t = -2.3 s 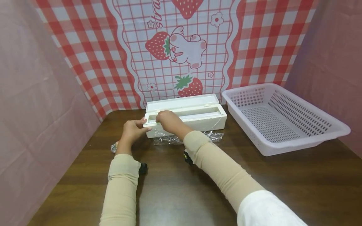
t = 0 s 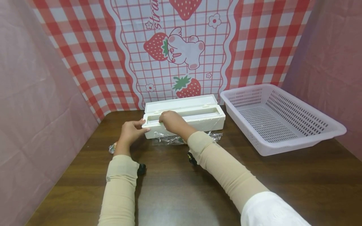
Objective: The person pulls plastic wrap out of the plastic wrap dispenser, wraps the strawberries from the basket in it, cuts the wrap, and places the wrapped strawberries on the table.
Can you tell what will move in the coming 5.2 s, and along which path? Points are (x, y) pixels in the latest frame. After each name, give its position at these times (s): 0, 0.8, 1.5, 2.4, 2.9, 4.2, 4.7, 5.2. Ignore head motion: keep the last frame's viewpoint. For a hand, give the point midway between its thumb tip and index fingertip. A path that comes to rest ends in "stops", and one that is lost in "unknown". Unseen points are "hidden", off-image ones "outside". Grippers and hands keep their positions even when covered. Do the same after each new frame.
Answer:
right hand: (166, 122) (170, 121) (175, 120) (181, 120) (183, 119) (187, 119) (192, 119) (196, 118)

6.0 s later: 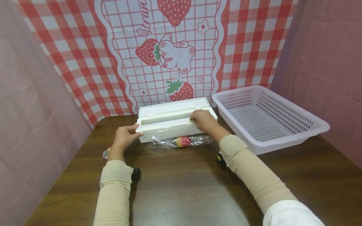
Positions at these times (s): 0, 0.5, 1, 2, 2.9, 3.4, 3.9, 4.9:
clear plastic wrap sheet: (176, 140) (176, 140) (176, 140) (176, 140) (176, 140) (176, 140) (176, 140) (167, 141)
right hand: (195, 120) (198, 119) (200, 119) (208, 117) (211, 117) (213, 117) (216, 116) (182, 144)

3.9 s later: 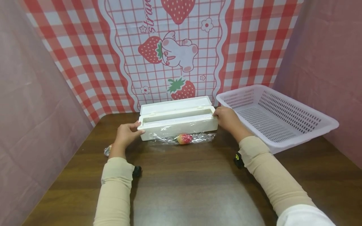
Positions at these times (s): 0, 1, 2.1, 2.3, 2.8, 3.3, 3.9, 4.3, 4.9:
red and yellow strawberry: (184, 139) hidden (185, 152) (187, 152) (186, 153) (186, 150) (186, 147) stops
clear plastic wrap sheet: (179, 136) (170, 139) (171, 149) (180, 149) (181, 150) (185, 150) (185, 147) (183, 145) (181, 145)
left hand: (146, 126) (146, 127) (162, 125) (178, 147) (182, 156) (186, 152) (184, 146) (182, 145) (173, 146)
right hand: (218, 115) (184, 142) (190, 154) (193, 154) (193, 153) (190, 146) (191, 146) (192, 145) (197, 146)

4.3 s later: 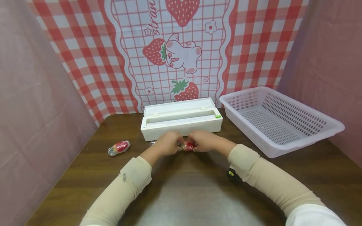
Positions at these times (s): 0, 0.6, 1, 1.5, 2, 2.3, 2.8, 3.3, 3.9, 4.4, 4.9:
red and yellow strawberry: (188, 146) (189, 146) (189, 146) (191, 147) (194, 144) (197, 140) (195, 133) (196, 134) (195, 135) (192, 135) (195, 134)
clear plastic wrap sheet: (186, 146) (184, 146) (189, 146) (198, 146) (199, 143) (198, 140) (198, 132) (198, 133) (196, 135) (194, 135) (191, 134)
left hand: (185, 146) (176, 147) (187, 145) (195, 146) (197, 146) (199, 142) (201, 133) (203, 134) (201, 136) (196, 134) (180, 131)
right hand: (195, 146) (199, 147) (200, 143) (206, 142) (208, 143) (206, 140) (206, 133) (203, 134) (201, 133) (203, 132) (207, 132)

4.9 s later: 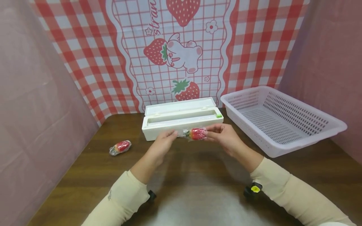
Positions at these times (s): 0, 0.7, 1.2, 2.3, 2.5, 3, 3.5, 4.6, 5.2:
red and yellow strawberry: (196, 134) (192, 136) (192, 138) (193, 134) (192, 134) (192, 134) (191, 138) (169, 137) (154, 142)
clear plastic wrap sheet: (192, 134) (190, 136) (189, 138) (192, 134) (192, 134) (192, 134) (192, 137) (171, 137) (155, 142)
left hand: (181, 131) (189, 131) (192, 134) (187, 130) (186, 130) (186, 131) (196, 139) (174, 137) (159, 143)
right hand: (208, 132) (203, 134) (200, 136) (204, 132) (203, 132) (203, 132) (200, 134) (209, 139) (216, 143)

